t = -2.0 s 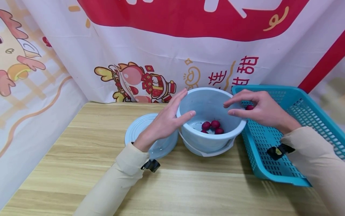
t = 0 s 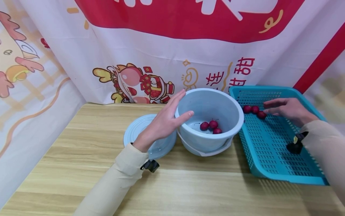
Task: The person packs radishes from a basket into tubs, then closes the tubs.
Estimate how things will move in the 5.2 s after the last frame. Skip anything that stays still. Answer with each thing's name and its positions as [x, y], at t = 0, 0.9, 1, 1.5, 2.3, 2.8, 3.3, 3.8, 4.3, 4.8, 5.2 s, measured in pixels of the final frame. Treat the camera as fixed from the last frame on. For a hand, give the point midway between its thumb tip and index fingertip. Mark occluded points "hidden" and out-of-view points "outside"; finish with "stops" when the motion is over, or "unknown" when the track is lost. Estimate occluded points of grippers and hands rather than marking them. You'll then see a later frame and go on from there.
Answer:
dark red radish: [261, 115] [262, 111] [261, 108] [256, 98] [235, 84] [217, 88] [208, 98] [207, 100] [208, 101] [208, 101] hidden
right hand: [262, 106] [258, 109] [257, 107] [252, 96] [235, 81] [216, 86] [206, 96] [205, 99] stops

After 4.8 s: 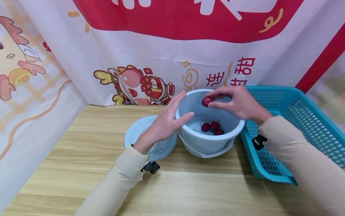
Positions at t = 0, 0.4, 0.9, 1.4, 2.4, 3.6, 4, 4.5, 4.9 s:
dark red radish: [256, 110] [256, 110] [256, 110] [256, 110] [256, 110] [257, 113] [257, 109] [256, 98] [251, 90]
right hand: [206, 101] [206, 102] [212, 99] [236, 90] [255, 102] [254, 110] [255, 107] [253, 95] [248, 87]

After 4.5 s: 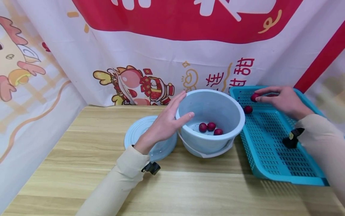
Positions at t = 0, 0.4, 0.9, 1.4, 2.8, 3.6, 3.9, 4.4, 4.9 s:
dark red radish: [255, 98] [251, 90] [233, 86] [218, 91] [211, 103] [211, 104] [208, 114] hidden hidden
right hand: [253, 95] [247, 88] [231, 83] [215, 90] [209, 101] [209, 102] [209, 102] [210, 102] [224, 90]

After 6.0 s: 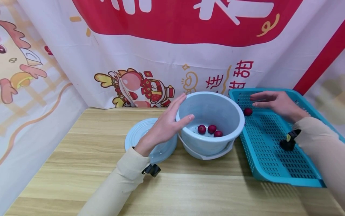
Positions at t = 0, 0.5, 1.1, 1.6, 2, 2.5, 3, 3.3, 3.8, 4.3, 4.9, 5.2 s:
dark red radish: [247, 112] [247, 112] [249, 113] [249, 113] [250, 105] [250, 95] [247, 88] [238, 91] [227, 104] [223, 111] [221, 115] [220, 115]
right hand: [248, 99] [247, 107] [246, 112] [246, 112] [246, 103] [247, 93] [245, 87] [238, 89] [225, 102] [221, 110] [218, 114] [218, 114]

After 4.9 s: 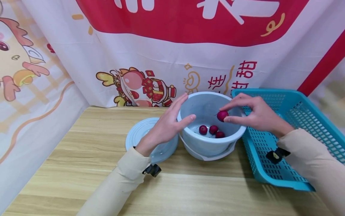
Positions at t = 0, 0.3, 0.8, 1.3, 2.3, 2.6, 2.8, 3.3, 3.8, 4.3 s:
right hand: [220, 115] [220, 115] [220, 115] [220, 114] [242, 89] [244, 91] [245, 98] [241, 109] [241, 110] [240, 111]

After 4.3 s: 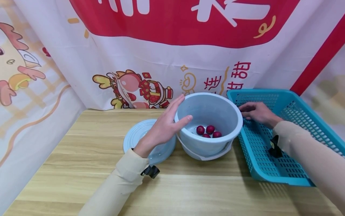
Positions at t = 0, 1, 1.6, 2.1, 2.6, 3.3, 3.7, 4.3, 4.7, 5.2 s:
dark red radish: hidden hidden [240, 99] [239, 90] [226, 86] [205, 100] [204, 105] [204, 106] [204, 106] hidden
right hand: [236, 111] [235, 108] [237, 96] [237, 86] [225, 83] [203, 98] [202, 103] stops

